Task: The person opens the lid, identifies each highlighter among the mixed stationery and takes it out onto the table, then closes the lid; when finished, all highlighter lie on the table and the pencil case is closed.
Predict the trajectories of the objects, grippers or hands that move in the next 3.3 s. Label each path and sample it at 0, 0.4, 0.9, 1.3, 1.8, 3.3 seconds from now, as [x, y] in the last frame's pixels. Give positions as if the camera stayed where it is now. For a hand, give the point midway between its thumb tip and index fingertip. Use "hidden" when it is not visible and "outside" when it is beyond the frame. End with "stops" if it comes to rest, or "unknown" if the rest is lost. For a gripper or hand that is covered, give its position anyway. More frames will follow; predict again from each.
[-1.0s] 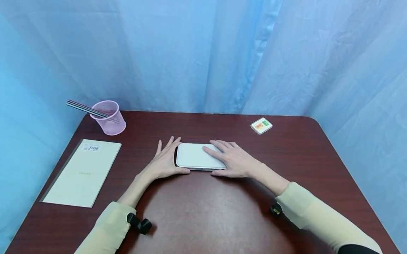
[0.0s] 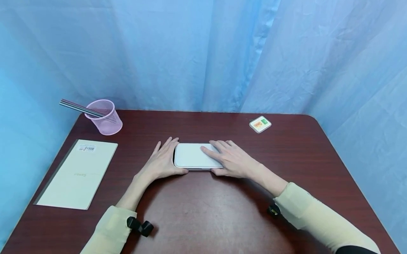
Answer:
white hinged pencil case: [204, 157] [204, 156] [204, 156] [205, 156] [204, 156] [205, 147]
right hand: [210, 158] [209, 158] [209, 159] [211, 157] [213, 151] [228, 119]

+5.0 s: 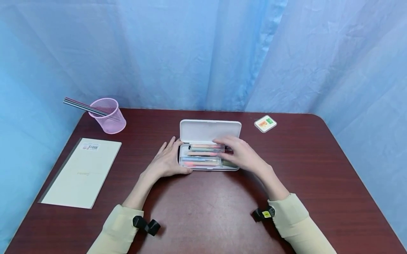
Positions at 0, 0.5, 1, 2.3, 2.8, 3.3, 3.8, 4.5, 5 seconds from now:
pale green highlighter: [207, 150] [207, 149] [207, 149] [208, 149] [209, 150] [221, 148] [255, 145] [261, 147] [261, 148]
right hand: [219, 148] [218, 151] [218, 151] [218, 152] [221, 150] [234, 148] [268, 146] [273, 146] [273, 148]

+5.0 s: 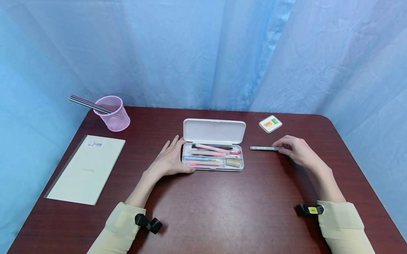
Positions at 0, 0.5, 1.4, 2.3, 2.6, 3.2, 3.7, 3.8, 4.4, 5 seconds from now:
pastel orange highlighter: [212, 148] [212, 148] [212, 148] [212, 148] [212, 148] [212, 149] [213, 149] [213, 149] [214, 149] [248, 149]
right hand: [278, 149] [278, 148] [279, 148] [228, 145] [219, 149] [220, 150] [220, 151] [220, 151] [222, 150] [257, 151]

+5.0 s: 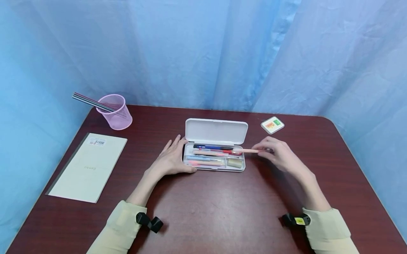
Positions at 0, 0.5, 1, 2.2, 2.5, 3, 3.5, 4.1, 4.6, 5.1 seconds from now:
pastel orange highlighter: [249, 150] [269, 155] stops
right hand: [259, 152] [277, 155] [278, 156] [279, 157] [279, 157] [280, 157] [280, 157] [255, 150] [219, 153] [217, 154]

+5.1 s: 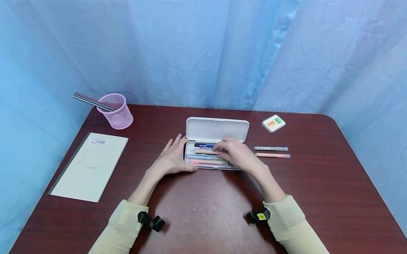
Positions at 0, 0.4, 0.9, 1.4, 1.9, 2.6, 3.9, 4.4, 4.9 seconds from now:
pastel pink highlighter: [212, 152] [211, 153] [211, 154] [224, 152] [256, 156] [273, 160] stops
right hand: [218, 153] [218, 153] [218, 153] [232, 153] [264, 157] [280, 160] stops

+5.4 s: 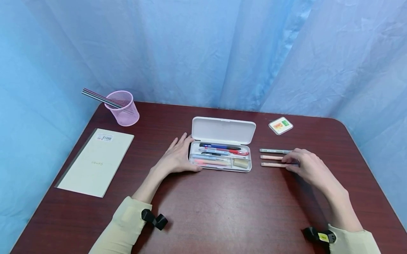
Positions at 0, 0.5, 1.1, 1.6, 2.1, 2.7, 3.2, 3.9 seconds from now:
right hand: [286, 165] [252, 152] [221, 153] stops

